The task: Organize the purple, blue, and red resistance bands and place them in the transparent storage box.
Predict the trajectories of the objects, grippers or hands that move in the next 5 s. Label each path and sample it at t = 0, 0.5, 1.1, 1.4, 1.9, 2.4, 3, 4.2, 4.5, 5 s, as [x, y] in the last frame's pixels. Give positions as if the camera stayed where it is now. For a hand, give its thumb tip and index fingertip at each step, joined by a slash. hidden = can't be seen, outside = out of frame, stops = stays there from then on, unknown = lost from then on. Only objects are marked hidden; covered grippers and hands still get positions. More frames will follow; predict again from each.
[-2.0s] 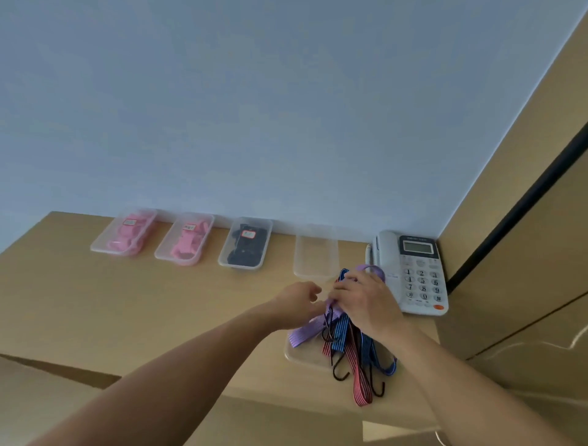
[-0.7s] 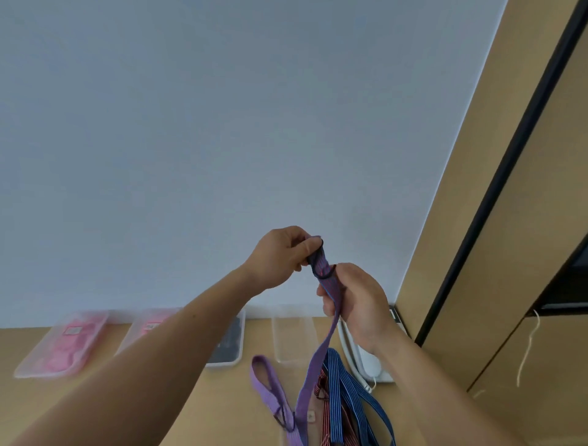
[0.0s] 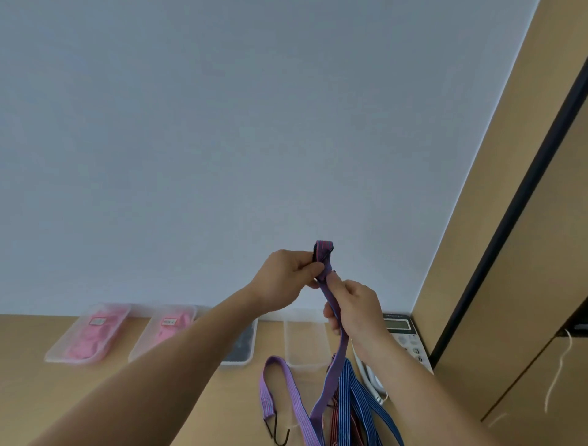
purple elastic band with hooks: [334, 302] [335, 307] [329, 301] [326, 302] [331, 309] [325, 304] [327, 305] [327, 305] [330, 299] [319, 296]
left hand: [316, 265]/[322, 275] [297, 272]/[322, 256] [310, 256]/[323, 257] [303, 256]/[315, 249] [295, 275]/[320, 254] [304, 259]/[317, 255] [301, 268]/[314, 261] [297, 276]/[317, 259] [287, 275]/[306, 242] [307, 260]/[310, 254]
right hand: [329, 273]/[327, 301] [329, 261]/[313, 279] [321, 264]/[319, 297] [319, 272]/[312, 298] [320, 264]/[309, 290] [314, 275]/[317, 301] [324, 262]/[305, 289] [330, 253]/[303, 287] [320, 265]/[313, 288] [310, 269]/[310, 294]

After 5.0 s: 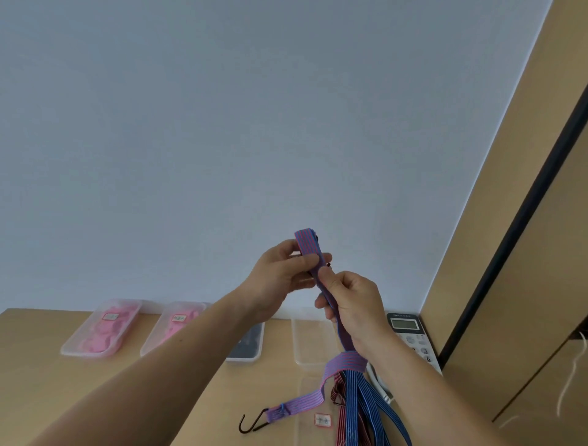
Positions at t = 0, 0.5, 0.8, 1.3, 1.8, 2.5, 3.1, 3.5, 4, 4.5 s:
purple elastic band with hooks: [328, 294] [332, 293] [331, 297] [338, 291] [320, 252] [316, 243] [324, 272] [322, 274] [303, 262] [305, 268]
left hand: [316, 258]/[319, 253] [317, 260]/[327, 247] [311, 268]/[327, 250] [322, 251]/[330, 248] [314, 230]/[312, 221] [309, 213]/[309, 195] [315, 246]/[322, 226] [296, 248]/[314, 217] [283, 215]/[303, 228] [297, 215]/[303, 234]
right hand: [319, 267]/[319, 292] [338, 248]/[313, 281] [337, 251]/[307, 276] [338, 251]/[324, 277] [318, 264]/[316, 266] [322, 227]/[322, 256] [335, 225]/[303, 264] [318, 243]/[300, 256] [310, 266]/[299, 263] [310, 274]/[297, 269]

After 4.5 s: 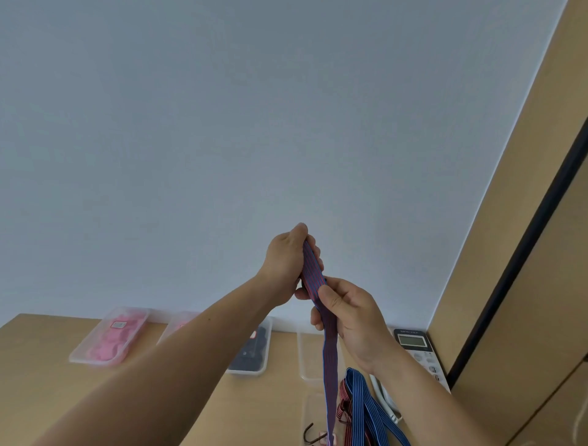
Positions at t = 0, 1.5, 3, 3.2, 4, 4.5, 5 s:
purple elastic band with hooks: [314, 281] [341, 299] [336, 294] [327, 278] [330, 288] [339, 288] [324, 276]
left hand: [306, 229]/[312, 248] [309, 283]/[332, 256] [303, 279]/[321, 257] [306, 276]/[313, 240] [317, 280]/[323, 254] [314, 290]/[330, 246] [322, 268]/[318, 267]
right hand: [319, 288]/[306, 282] [338, 265]/[323, 293] [335, 262]/[316, 286] [331, 268]/[318, 286] [344, 262]/[322, 298] [342, 270]/[321, 288] [324, 283]/[321, 305]

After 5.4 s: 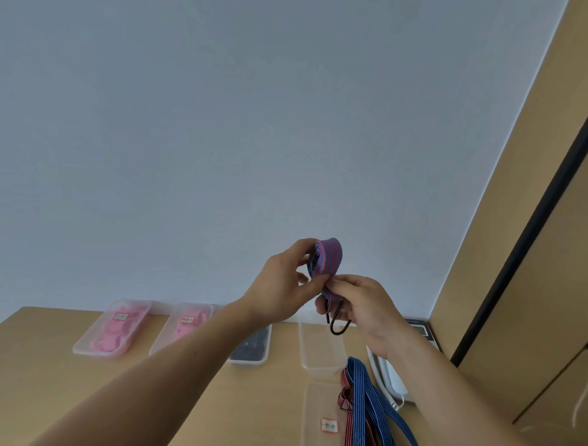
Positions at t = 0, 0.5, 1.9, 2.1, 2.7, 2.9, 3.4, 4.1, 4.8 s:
purple elastic band with hooks: [328, 267] [334, 281] [284, 314] [298, 313] [316, 325] [313, 333] [309, 336] [310, 334] [313, 330]
left hand: [324, 273]/[326, 246] [311, 282]/[325, 258] [285, 299]/[293, 295] [295, 303]/[303, 295] [299, 319]/[297, 320] [298, 331]/[301, 336] [296, 331]/[300, 343] [297, 330]/[303, 340] [307, 322]/[309, 323]
right hand: [326, 280]/[319, 293] [339, 268]/[317, 283] [288, 313]/[298, 306] [301, 313]/[311, 306] [319, 326]/[325, 324] [314, 332]/[319, 333] [314, 336]/[314, 333] [314, 335]/[312, 330] [338, 336]/[337, 326]

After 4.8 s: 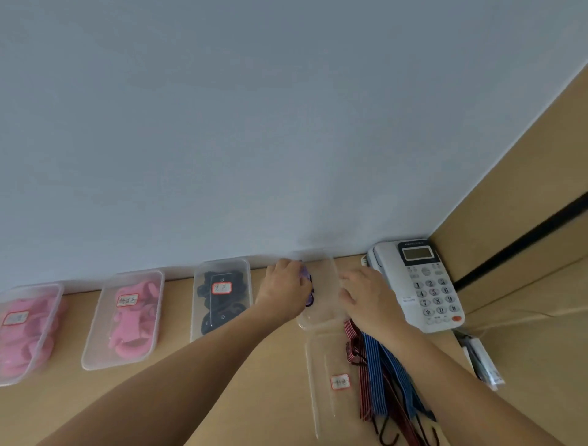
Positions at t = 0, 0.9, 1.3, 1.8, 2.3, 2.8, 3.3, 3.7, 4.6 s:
purple elastic band with hooks: [308, 283] [310, 298] stops
blue striped elastic band with hooks: [386, 377] [403, 352] [475, 423] [561, 435] outside [569, 387] [559, 384] [568, 425] outside
left hand: [300, 276]/[301, 273] [351, 371]/[343, 349] [421, 344]/[426, 304] [565, 309]/[567, 279] outside [525, 292]/[522, 291] [509, 281]/[510, 280] [483, 319]/[509, 299] outside
right hand: [343, 288]/[338, 273] [378, 384]/[398, 390] [433, 344]/[437, 346] outside outside [587, 291]/[521, 330] [560, 305]/[515, 347] outside/[520, 350] outside/[585, 388]

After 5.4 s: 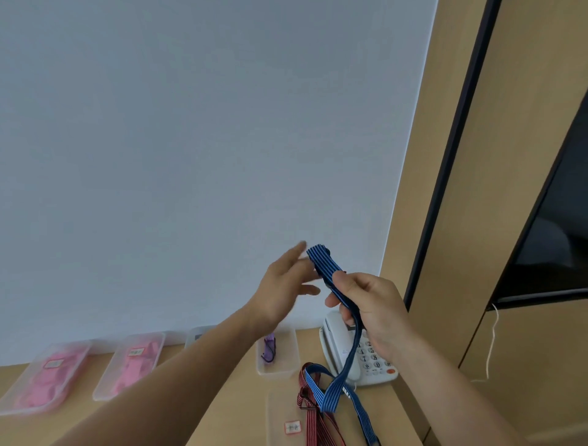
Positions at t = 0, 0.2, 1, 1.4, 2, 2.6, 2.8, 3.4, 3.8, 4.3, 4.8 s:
blue striped elastic band with hooks: [352, 311] [349, 315] [344, 313] [345, 302] [339, 304] [342, 305] [336, 306] [346, 298] [348, 299] [335, 293] [345, 297]
left hand: [312, 264]/[319, 248] [325, 267]/[341, 270] [310, 278]/[320, 267] [308, 268]/[307, 236] [314, 268]/[323, 266] [303, 276]/[309, 238] [311, 261]/[327, 271] [317, 285]/[331, 262] [315, 270]/[303, 240] [322, 263]/[331, 264] [318, 276]/[327, 257]
right hand: [333, 273]/[327, 290] [330, 279]/[324, 289] [332, 261]/[316, 294] [333, 263]/[324, 285] [331, 268]/[324, 301] [333, 271]/[318, 293] [329, 276]/[318, 295] [350, 255]/[323, 298] [342, 266]/[325, 285] [332, 276]/[326, 304] [345, 253]/[321, 296]

